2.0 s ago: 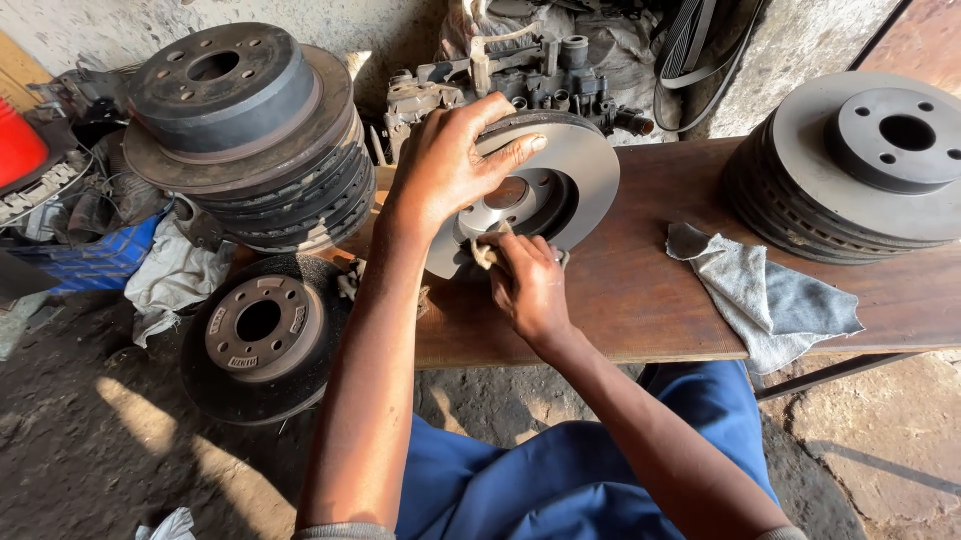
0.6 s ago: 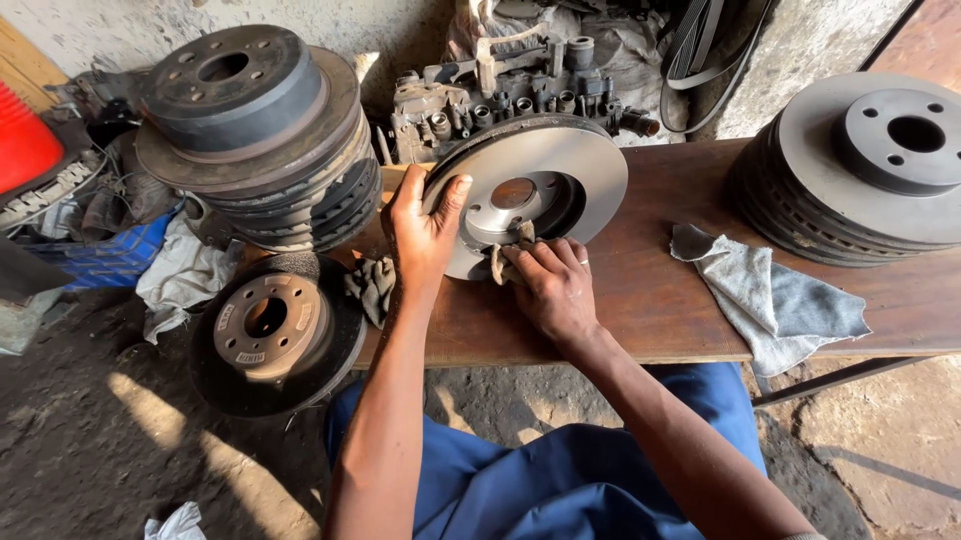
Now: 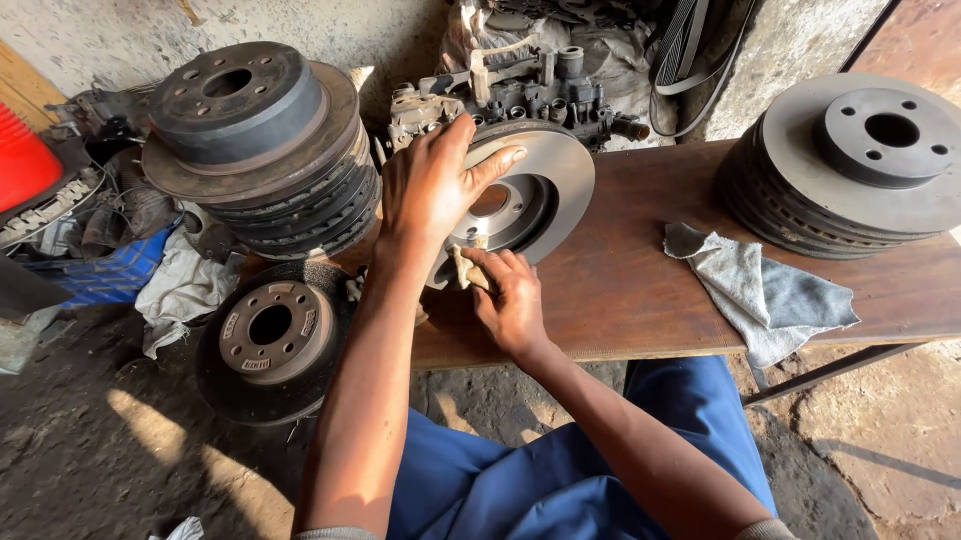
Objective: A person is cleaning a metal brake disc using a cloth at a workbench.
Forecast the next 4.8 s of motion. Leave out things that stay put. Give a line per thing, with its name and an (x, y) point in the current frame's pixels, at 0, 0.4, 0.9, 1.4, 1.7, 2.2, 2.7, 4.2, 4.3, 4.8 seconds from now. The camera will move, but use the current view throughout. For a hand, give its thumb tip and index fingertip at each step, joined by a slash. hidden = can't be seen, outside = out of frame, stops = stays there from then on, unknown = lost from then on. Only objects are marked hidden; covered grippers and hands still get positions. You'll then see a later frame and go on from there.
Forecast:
dirty beige rag: (473, 268) (480, 262) (502, 257) (467, 264) (500, 256) (469, 263) (492, 263) (515, 233) stops
left hand: (512, 152)/(468, 163) (520, 147)/(466, 146) (506, 148)/(445, 150) (518, 149)/(458, 146) (520, 150)/(458, 148) (527, 150)/(465, 146) (528, 150)/(464, 148) (536, 151)/(472, 142) stops
right hand: (477, 293)/(465, 255) (492, 269)/(476, 252) (512, 269)/(498, 247) (470, 275)/(461, 251) (515, 276)/(490, 251) (487, 275)/(465, 249) (505, 274)/(485, 254) (505, 263)/(485, 253) (525, 259)/(502, 250) (505, 260)/(494, 252)

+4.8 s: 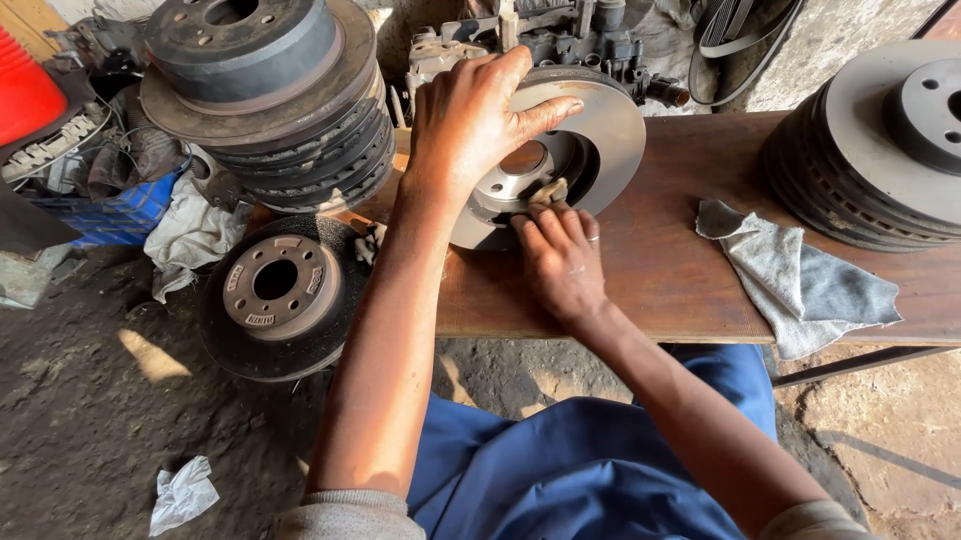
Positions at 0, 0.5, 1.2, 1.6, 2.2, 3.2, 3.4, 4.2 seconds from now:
shiny metal brake disc: (536, 158) (538, 160) (540, 159) (541, 158) (520, 161) stops
dirty beige rag: (545, 202) (546, 201) (559, 193) (558, 193) (511, 213) (527, 205) (498, 214) (542, 200)
left hand: (579, 106)/(504, 92) (582, 109)/(508, 97) (575, 115)/(510, 95) (517, 135)/(493, 138) (549, 114)/(485, 95) (550, 108)/(484, 93) stops
right hand: (526, 229)/(515, 219) (528, 237)/(513, 223) (538, 225)/(543, 219) (536, 224)/(540, 218) (484, 238)/(487, 223) (508, 221)/(506, 213) (490, 211)/(505, 221) (548, 220)/(526, 211)

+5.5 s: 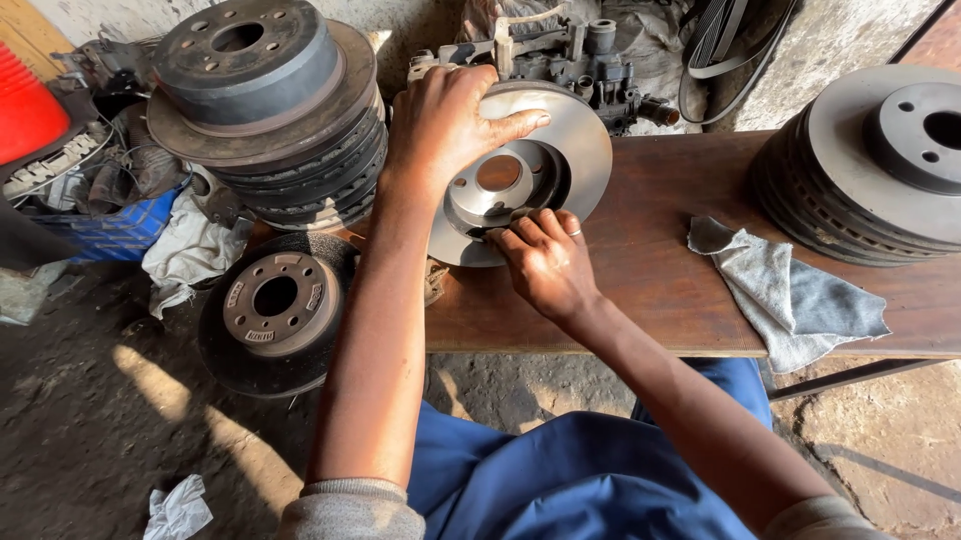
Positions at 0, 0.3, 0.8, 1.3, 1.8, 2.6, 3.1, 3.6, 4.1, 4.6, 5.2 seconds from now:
dirty beige rag: (512, 225) (477, 226) (511, 229) (495, 240) (485, 233) (526, 224) (479, 239) (522, 199) (498, 243) (497, 243) (481, 248)
left hand: (543, 121)/(480, 104) (545, 123)/(480, 107) (551, 124)/(487, 106) (548, 123)/(486, 102) (551, 123)/(489, 99) (553, 124)/(492, 99) (552, 122)/(488, 103) (549, 122)/(491, 94) (495, 123)/(463, 96) (488, 124)/(438, 148) (526, 127)/(471, 115)
right hand: (507, 238)/(493, 233) (487, 245)/(489, 231) (537, 249)/(513, 235) (494, 245)/(498, 237) (500, 246)/(498, 240) (545, 242)/(528, 225) (488, 257)/(479, 229) (540, 214)/(538, 202) (527, 259)/(510, 235) (525, 268)/(504, 232) (505, 264)/(492, 234)

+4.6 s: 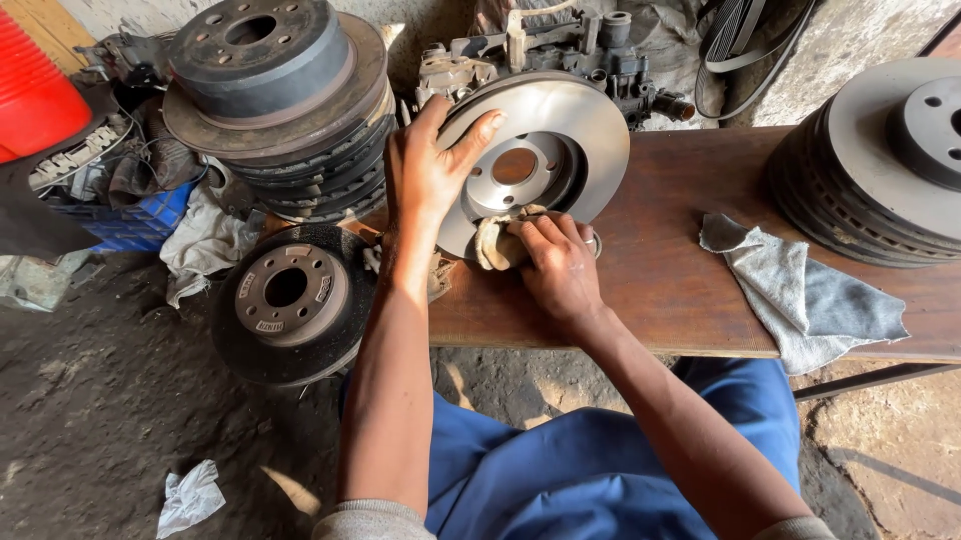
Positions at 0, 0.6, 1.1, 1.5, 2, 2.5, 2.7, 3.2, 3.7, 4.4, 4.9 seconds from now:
dirty beige rag: (508, 239) (491, 244) (524, 237) (502, 250) (535, 223) (504, 236) (505, 237) (534, 224) (532, 231) (532, 217) (537, 213)
left hand: (499, 119)/(448, 143) (538, 121)/(482, 109) (545, 116)/(489, 98) (557, 114)/(499, 91) (551, 112)/(497, 94) (552, 113)/(499, 83) (556, 111)/(507, 78) (561, 113)/(516, 65) (568, 117)/(516, 74) stops
right hand: (535, 264)/(514, 228) (515, 260)/(503, 230) (523, 248)/(534, 230) (503, 243)/(503, 230) (537, 230)/(533, 226) (501, 242)/(499, 219) (503, 247)/(495, 232) (538, 226)/(526, 224) (513, 235)/(517, 236) (553, 250)/(516, 222) (530, 232)/(519, 221)

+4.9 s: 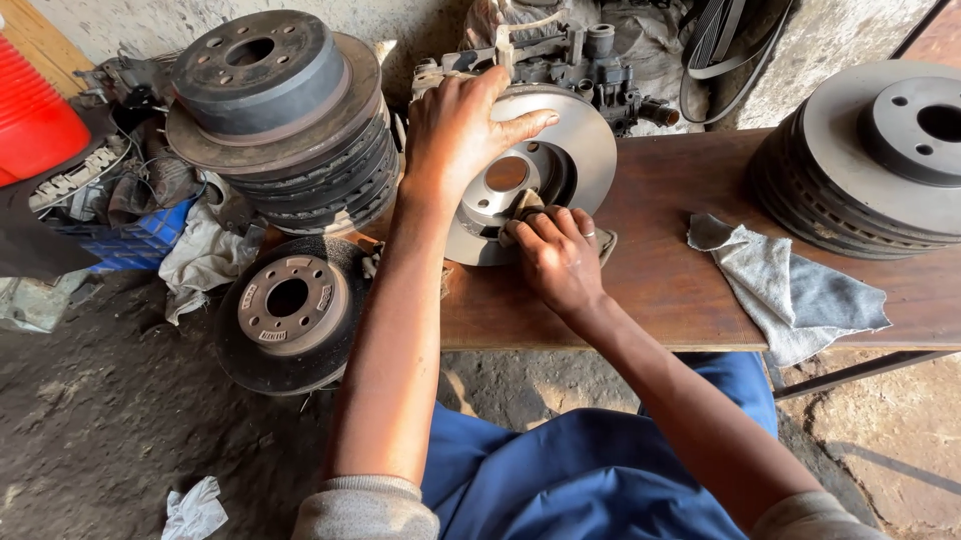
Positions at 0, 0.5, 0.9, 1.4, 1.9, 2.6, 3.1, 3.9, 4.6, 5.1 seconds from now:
shiny metal brake disc: (515, 174) (517, 171) (526, 173) (536, 172) (521, 172) (516, 173) (518, 172) (518, 173) (520, 172) (527, 172)
dirty beige rag: (529, 216) (515, 221) (521, 224) (516, 229) (493, 237) (538, 217) (494, 238) (549, 202) (538, 212) (536, 224)
left hand: (551, 121)/(502, 87) (553, 118)/(509, 86) (498, 144)/(487, 148) (529, 133)/(489, 140) (579, 128)/(518, 110) (569, 124)/(509, 99) (571, 123)/(512, 97) (572, 122)/(513, 97) (577, 125)/(514, 105) (587, 128)/(528, 102)
right hand: (522, 234)/(511, 224) (513, 251)/(511, 229) (513, 253)/(515, 233) (508, 260)/(511, 233) (505, 264)/(483, 222) (554, 247)/(523, 224) (483, 233)/(490, 240) (563, 248)/(541, 218) (553, 250)/(523, 231) (499, 253)/(502, 247)

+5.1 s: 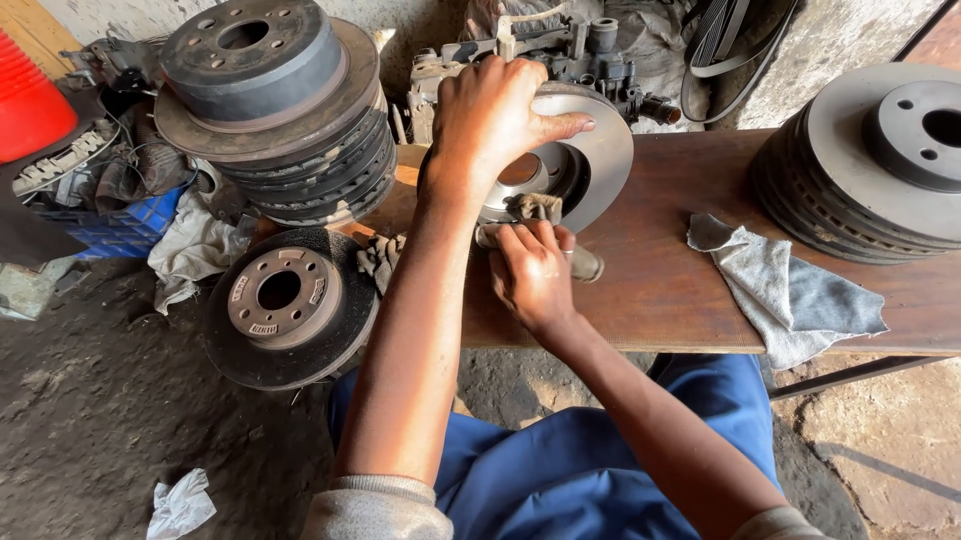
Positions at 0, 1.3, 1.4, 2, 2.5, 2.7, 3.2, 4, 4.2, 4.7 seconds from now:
shiny metal brake disc: (527, 170) (523, 176) (518, 173) (484, 184) (489, 184) (492, 181) (500, 182) stops
dirty beige rag: (535, 224) (558, 217) (555, 217) (505, 238) (523, 206) (547, 208) (548, 193) (497, 222) (522, 202) (566, 192)
left hand: (589, 126)/(529, 98) (526, 121)/(483, 135) (526, 111)/(479, 131) (563, 117)/(493, 113) (572, 113)/(507, 96) (567, 118)/(516, 94) (549, 123)/(526, 85) (555, 123)/(528, 93) (550, 124)/(527, 98) (563, 118)/(534, 95)
right hand: (497, 253)/(500, 246) (535, 236)/(529, 230) (528, 243)/(524, 233) (494, 263)/(476, 243) (537, 216)/(527, 190) (568, 191)/(576, 205) (514, 239)/(519, 198) (478, 242)/(478, 238) (498, 235)/(499, 225) (526, 230)/(518, 193)

